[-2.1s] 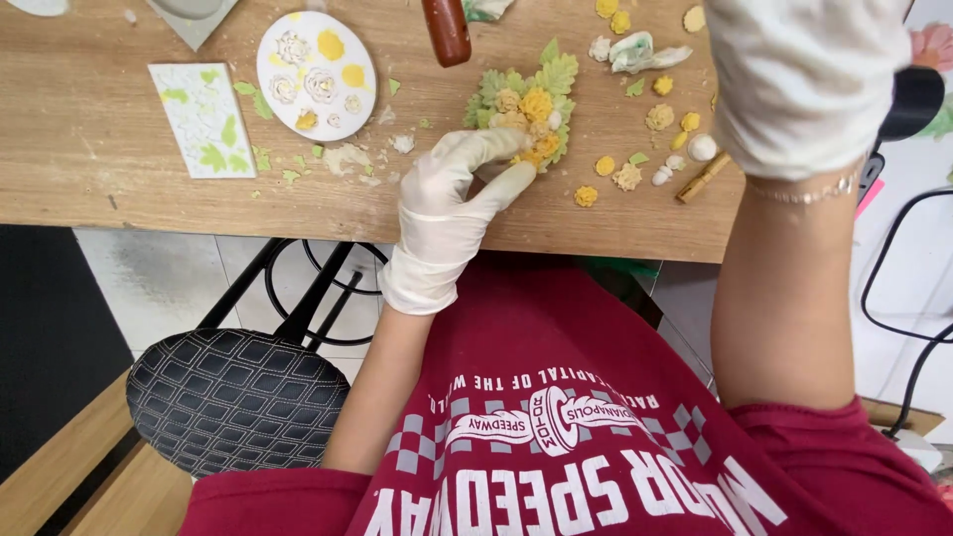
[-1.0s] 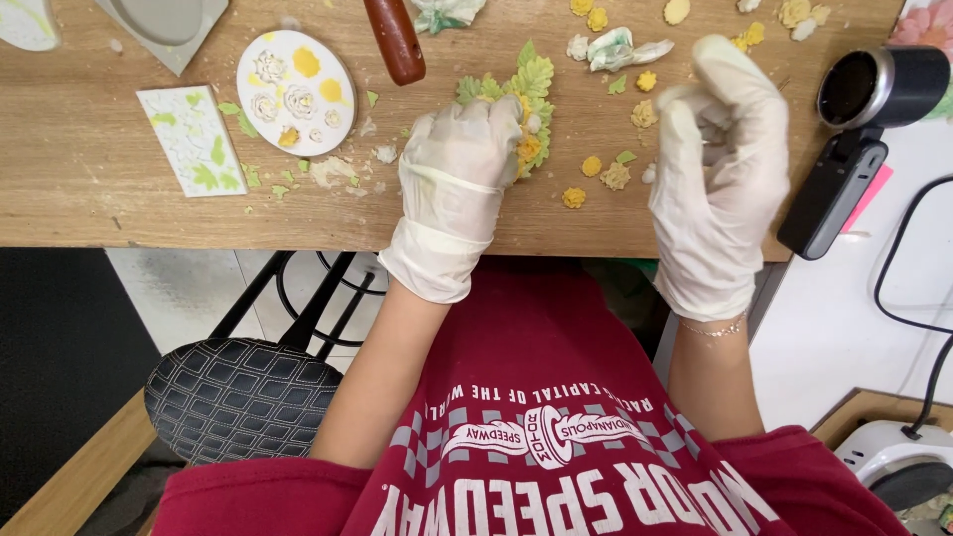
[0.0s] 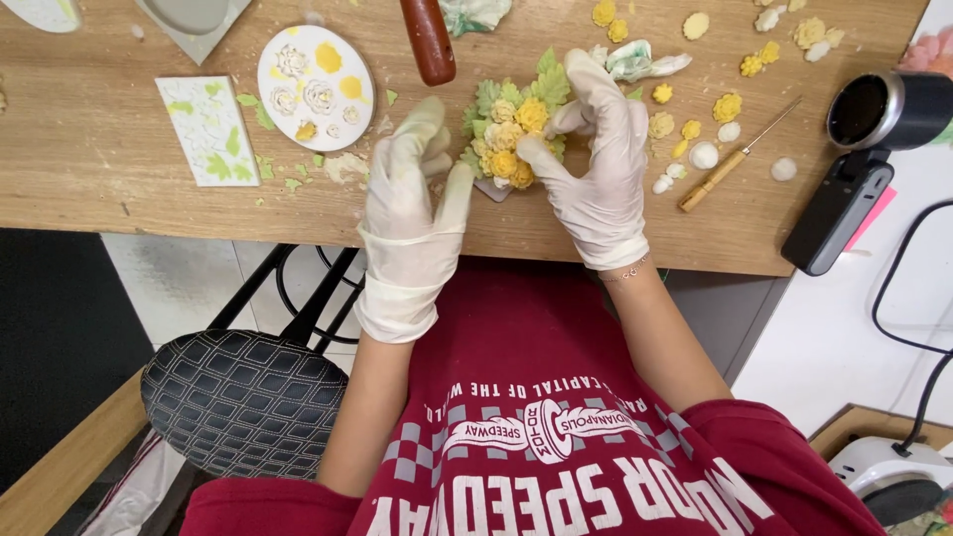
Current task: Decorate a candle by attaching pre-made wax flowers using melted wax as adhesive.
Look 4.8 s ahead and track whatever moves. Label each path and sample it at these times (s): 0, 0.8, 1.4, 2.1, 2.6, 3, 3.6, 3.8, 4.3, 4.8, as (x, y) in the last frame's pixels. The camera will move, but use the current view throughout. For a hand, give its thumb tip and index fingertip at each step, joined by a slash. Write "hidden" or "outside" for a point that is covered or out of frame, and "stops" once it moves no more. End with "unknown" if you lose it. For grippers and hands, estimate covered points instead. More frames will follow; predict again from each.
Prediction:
wooden-handled awl: (737, 156) (737, 156) (737, 156) (737, 156) (737, 156) (737, 156) (737, 156) (737, 156) (737, 156) (700, 189)
left hand: (465, 168)/(445, 114) (437, 187)/(410, 137) (434, 190)/(411, 139) (462, 88)/(460, 24) (469, 78)/(488, 9) (479, 75)/(496, 6) (480, 72)/(500, 4) (478, 72)/outside (461, 83)/outside (403, 177)/(412, 191)
right hand: (516, 148)/(571, 67) (512, 146)/(500, 87) (516, 141)/(497, 81) (516, 144)/(494, 90) (516, 147)/(500, 92) (517, 154)/(506, 104) (517, 147)/(497, 103) (517, 151)/(507, 109) (674, 145)/(684, 139) (718, 165)/(787, 120)

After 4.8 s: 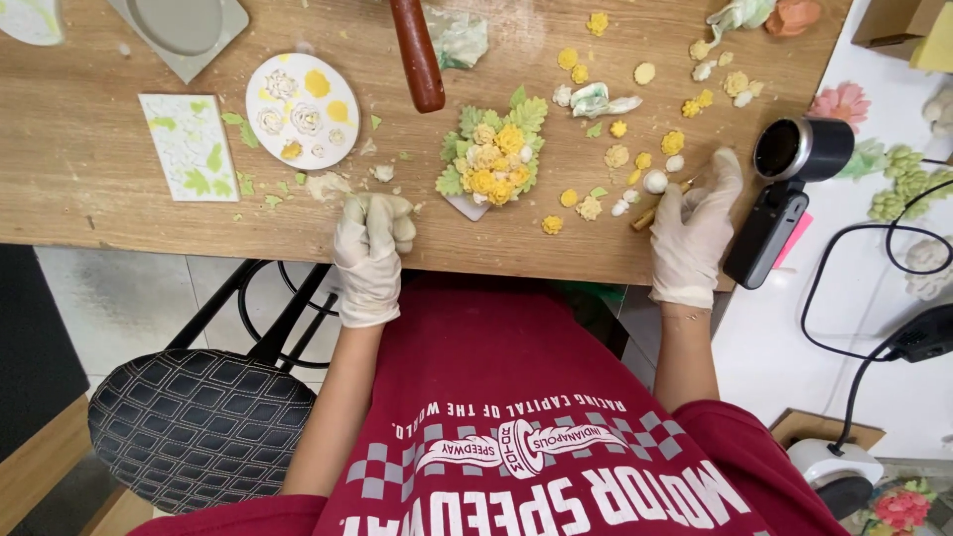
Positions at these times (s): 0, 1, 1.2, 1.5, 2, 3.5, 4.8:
wooden-handled awl: (655, 211) (590, 123) (573, 115) (561, 111) (567, 114) (562, 114) (596, 151)
left hand: (385, 195)/(393, 209) (395, 192)/(397, 194) (396, 193)/(399, 193) (395, 191)/(398, 194) (397, 191)/(399, 196) (394, 191)/(399, 197) (431, 220)/(443, 246)
right hand: (670, 191)/(725, 153) (593, 96)/(568, 118) (570, 96)/(549, 126) (558, 99)/(542, 130) (565, 103)/(549, 128) (556, 100)/(547, 128) (599, 129)/(570, 142)

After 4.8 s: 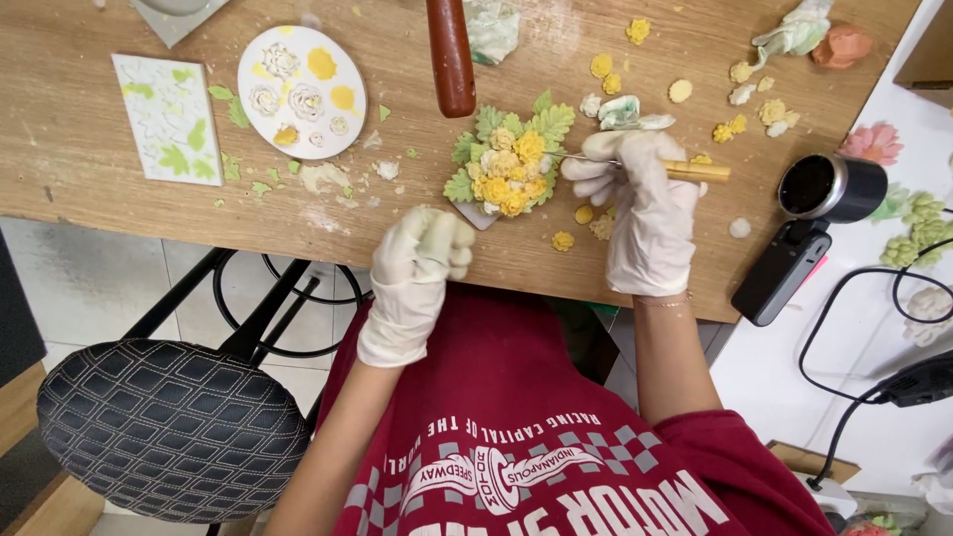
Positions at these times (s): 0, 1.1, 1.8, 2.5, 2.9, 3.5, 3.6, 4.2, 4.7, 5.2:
wooden-handled awl: (664, 170) (622, 242) (612, 153) (607, 161) (597, 160) (593, 158) (591, 156) (599, 153) (611, 163) (673, 246)
left hand: (448, 220)/(456, 248) (521, 269)/(510, 256) (435, 224)/(440, 230) (432, 222)/(440, 234) (431, 222)/(439, 235) (431, 222)/(439, 236) (431, 222)/(439, 237) (433, 223)/(440, 237) (434, 222)/(442, 234) (494, 222)/(489, 186)
right hand: (643, 139)/(606, 149) (593, 227)/(570, 247) (574, 137)/(559, 148) (562, 143)/(550, 157) (551, 148)/(540, 162) (544, 144)/(533, 160) (545, 146)/(535, 162) (555, 142)/(544, 160) (571, 149)/(558, 166) (649, 236)/(635, 215)

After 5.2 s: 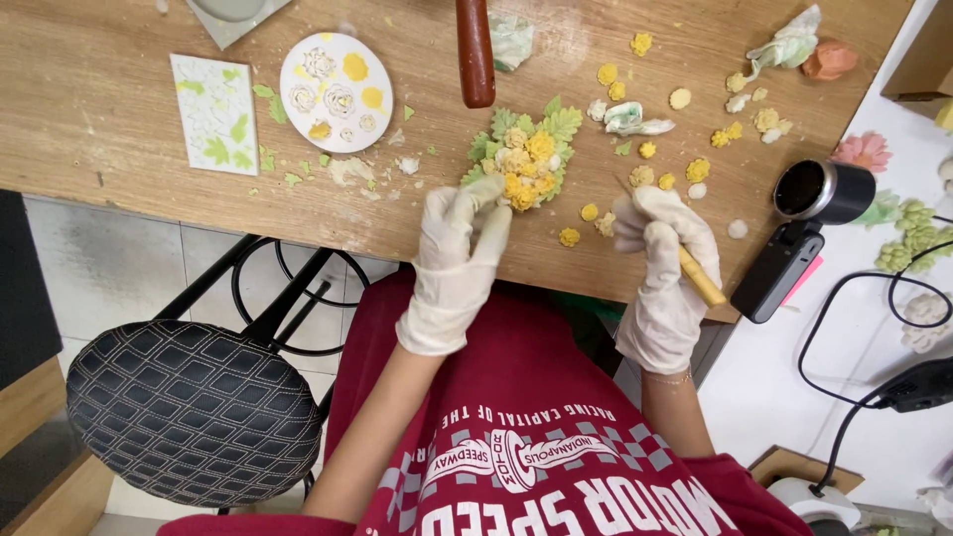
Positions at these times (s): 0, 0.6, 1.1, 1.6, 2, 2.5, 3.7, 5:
small metal ladle spoon: hidden hidden hidden hidden outside outside (616, 182) (560, 198)
left hand: (509, 216)/(505, 182) (521, 178)/(533, 148) (540, 179)/(535, 162) (533, 187)/(518, 185) (433, 295)/(432, 268) (372, 339)/(377, 314) (407, 314)/(411, 294) (412, 309)/(412, 288)
right hand: (656, 227)/(643, 209) (679, 227)/(676, 212) (691, 239)/(707, 219) (747, 236)/(777, 200) outside outside (685, 205)/(673, 184) (581, 241)/(578, 222)

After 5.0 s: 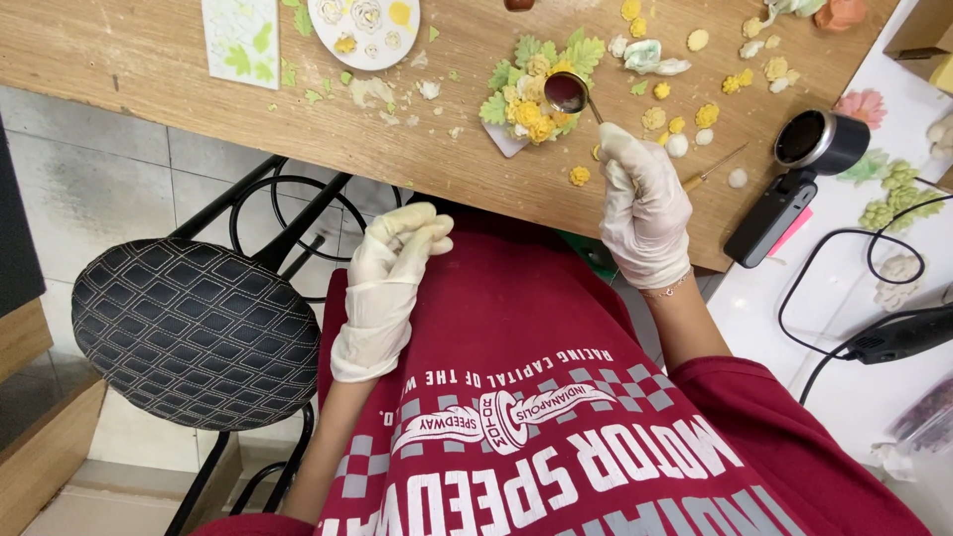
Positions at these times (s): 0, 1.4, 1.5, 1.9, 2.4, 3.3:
small metal ladle spoon: (591, 109) hidden hidden hidden hidden outside
left hand: (427, 233)/(426, 215) (517, 123)/(533, 80) (516, 122)/(533, 81) (516, 125)/(526, 86) (529, 134)/(531, 80) (611, 104)/(630, 81)
right hand: (606, 160)/(607, 135) (707, 46)/(702, 35) (700, 68)/(695, 57) (665, 107)/(662, 96) outside (678, 149)/(685, 135)

